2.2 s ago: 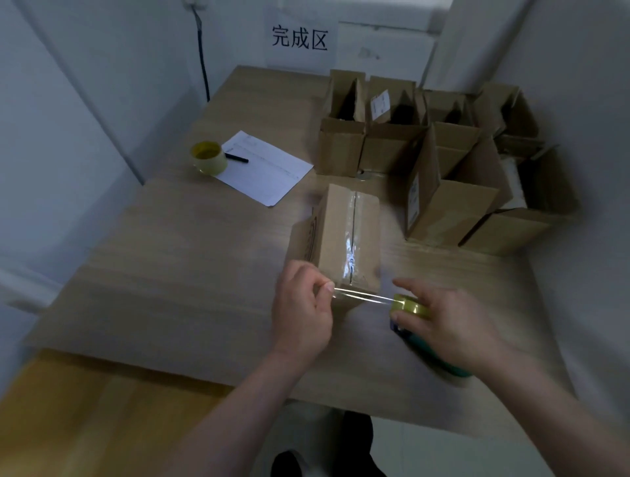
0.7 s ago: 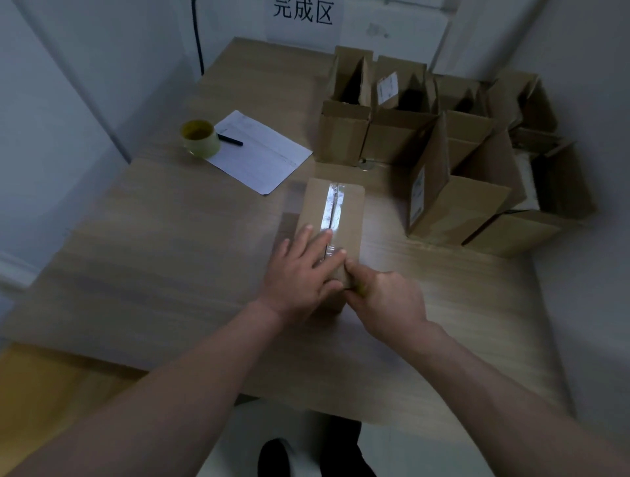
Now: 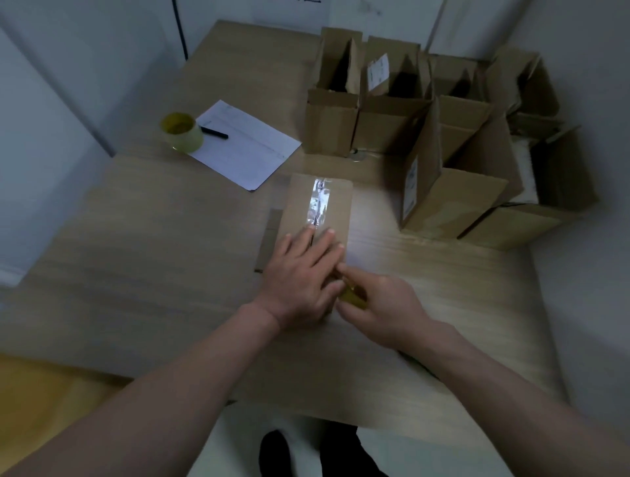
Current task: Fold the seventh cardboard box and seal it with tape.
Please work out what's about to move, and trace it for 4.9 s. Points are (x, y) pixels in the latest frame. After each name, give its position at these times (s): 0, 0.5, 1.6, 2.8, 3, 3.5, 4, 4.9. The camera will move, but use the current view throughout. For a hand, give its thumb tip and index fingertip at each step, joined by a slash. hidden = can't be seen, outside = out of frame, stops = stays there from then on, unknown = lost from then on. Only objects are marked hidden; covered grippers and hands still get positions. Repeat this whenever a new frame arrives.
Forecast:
narrow brown cardboard box: (313, 236) (315, 233) (289, 254) (287, 252) (287, 252) (280, 248) (276, 244) (258, 264)
thin yellow tape roll: (354, 293) (374, 279) (379, 254) (380, 250) (380, 251) (364, 266) (357, 270) (358, 258)
green utility knife: (418, 362) (418, 362) (406, 342) (396, 338) (396, 353) stops
left hand: (338, 278)/(335, 245) (342, 294)/(345, 271) (360, 277)/(361, 267) (361, 275)/(365, 264) (362, 273)/(365, 262) (342, 259)/(348, 250) (329, 259)/(337, 254) (319, 290)/(294, 245)
right hand: (335, 298)/(331, 265) (360, 289)/(364, 279) (410, 366)/(411, 348) (393, 345)/(405, 327) (387, 312)/(415, 287) (347, 277)/(345, 238) (343, 271)/(347, 276) (351, 250)/(349, 254)

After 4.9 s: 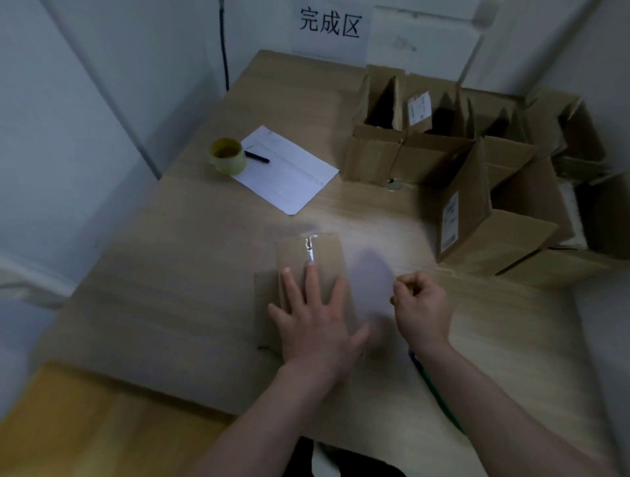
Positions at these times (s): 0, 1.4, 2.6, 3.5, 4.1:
narrow brown cardboard box: (310, 295) (287, 286) (292, 269) stops
thin yellow tape roll: (406, 293) (357, 281) (339, 332) (335, 295) (353, 297)
left hand: (370, 324)/(344, 277) (342, 321)/(309, 297) (325, 326)/(325, 323) (249, 285)/(251, 294) (287, 270)/(270, 251)
right hand: (398, 284)/(396, 289) (343, 277)/(347, 281) (326, 324)/(326, 335) (311, 294)/(312, 267) (331, 300)/(332, 277)

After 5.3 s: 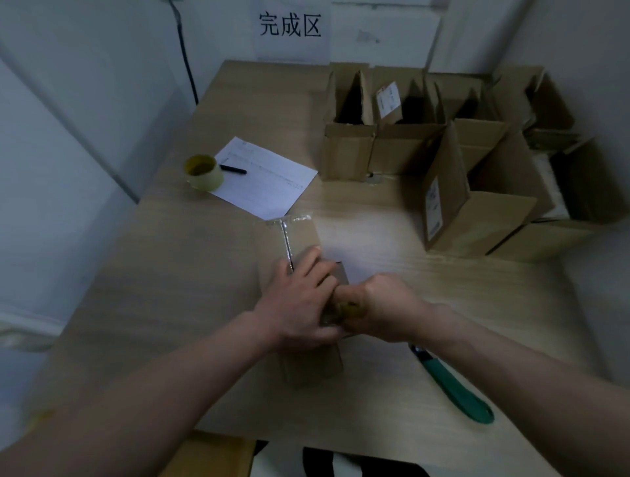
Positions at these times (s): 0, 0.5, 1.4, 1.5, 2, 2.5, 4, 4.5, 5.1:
narrow brown cardboard box: (297, 290) (303, 288) (314, 298) (314, 299) (314, 300) (310, 296) (310, 288) (305, 297) (288, 302)
thin yellow tape roll: (349, 306) (374, 280) (388, 279) (388, 278) (389, 278) (388, 278) (418, 317) (444, 349) (428, 376)
green utility knife: (454, 386) (454, 386) (440, 370) (422, 365) (389, 338) (459, 353) (470, 368) stops
left hand: (347, 329)/(331, 286) (361, 316)/(360, 271) (367, 296)/(369, 285) (368, 296)/(370, 284) (367, 294)/(371, 282) (368, 293)/(370, 281) (344, 281)/(353, 270) (346, 282)/(352, 272) (332, 330)/(310, 282)
right hand: (334, 323)/(333, 297) (360, 300)/(366, 288) (442, 390)/(442, 369) (423, 378)/(420, 362) (389, 352)/(385, 332) (455, 354)/(466, 328) (405, 320)/(401, 318) (423, 378)/(430, 376) (404, 384)/(426, 374)

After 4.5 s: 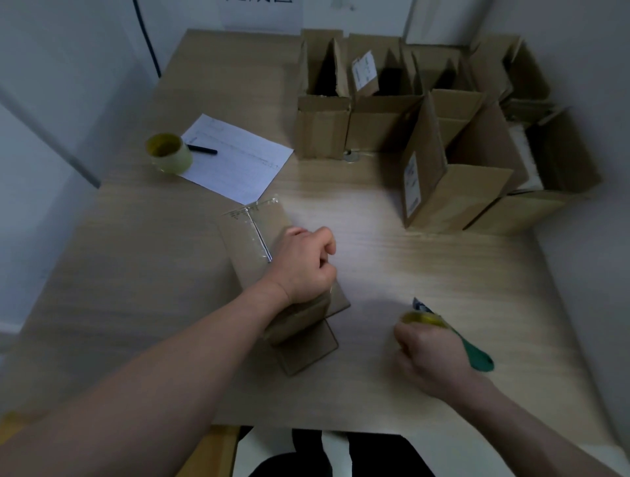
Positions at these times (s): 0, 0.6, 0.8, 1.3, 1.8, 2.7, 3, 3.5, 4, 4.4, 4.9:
narrow brown cardboard box: (278, 280) (263, 284) (273, 281) (276, 274) (287, 273) (278, 271) (276, 279) (272, 276) (302, 209) (323, 271) (362, 192)
thin yellow tape roll: (423, 325) (410, 351) (422, 346) stops
left hand: (323, 263)/(329, 252) (310, 312)/(286, 264) (307, 307)/(297, 281) (293, 291)/(297, 284) (298, 292)/(301, 286) (276, 276)/(251, 254) (279, 227)/(255, 200) (305, 299)/(228, 257) (243, 261)/(248, 250) (328, 275)/(289, 256) (322, 192)/(328, 205)
right hand: (404, 354)/(410, 351) (385, 362)/(406, 349) (338, 307)/(346, 275) (321, 257)/(298, 271) (248, 224)/(249, 206) (315, 271)/(306, 257) (309, 272)/(303, 252) (315, 272)/(302, 263) (387, 200)/(339, 220) (343, 254)/(346, 242) (392, 177)/(387, 154)

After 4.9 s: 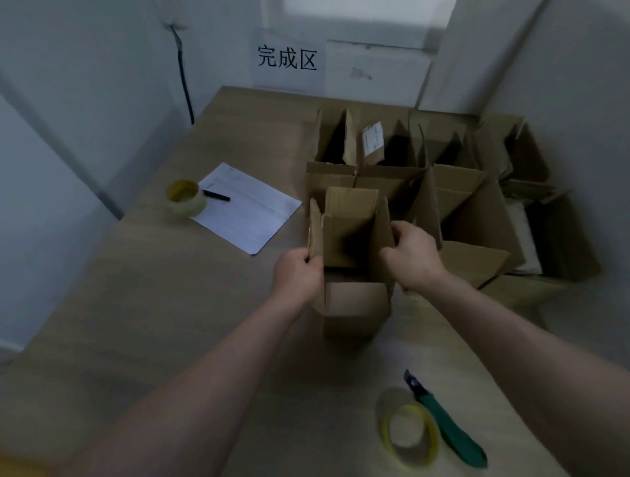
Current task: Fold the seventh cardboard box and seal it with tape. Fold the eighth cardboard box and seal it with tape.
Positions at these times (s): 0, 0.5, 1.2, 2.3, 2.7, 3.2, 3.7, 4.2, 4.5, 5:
narrow brown cardboard box: (351, 266) (388, 235) stops
left hand: (317, 256)/(320, 271) (360, 212)/(362, 226) (286, 261)/(280, 273) unknown
right hand: (386, 249)/(383, 226) (420, 216)/(420, 219) (320, 237)/(322, 231) unknown

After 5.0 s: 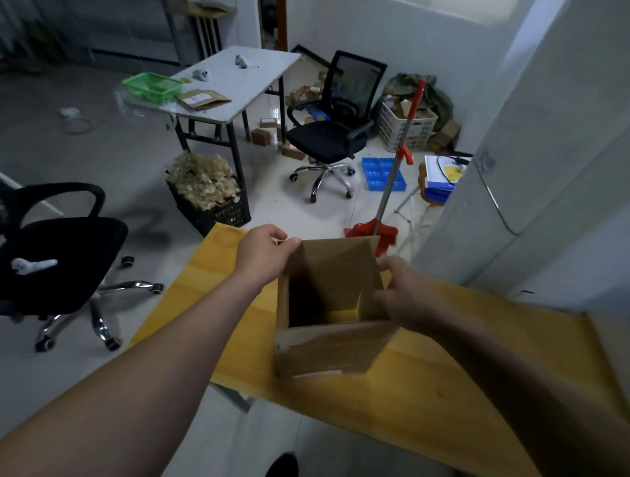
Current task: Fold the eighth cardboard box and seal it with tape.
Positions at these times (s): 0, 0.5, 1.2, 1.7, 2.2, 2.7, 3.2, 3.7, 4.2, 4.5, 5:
cardboard box with red print and white labels: (333, 307) (320, 302) (325, 323) (345, 320) (629, 424) outside outside outside outside outside outside
left hand: (299, 234)/(290, 240) (282, 282)/(276, 262) (278, 284)/(298, 282) (329, 279)/(332, 259) outside/(628, 343) outside outside outside outside outside outside
right hand: (369, 294)/(371, 265) (352, 336)/(346, 300) (354, 322)/(390, 289) (388, 308)/(392, 285) outside outside outside outside outside outside outside

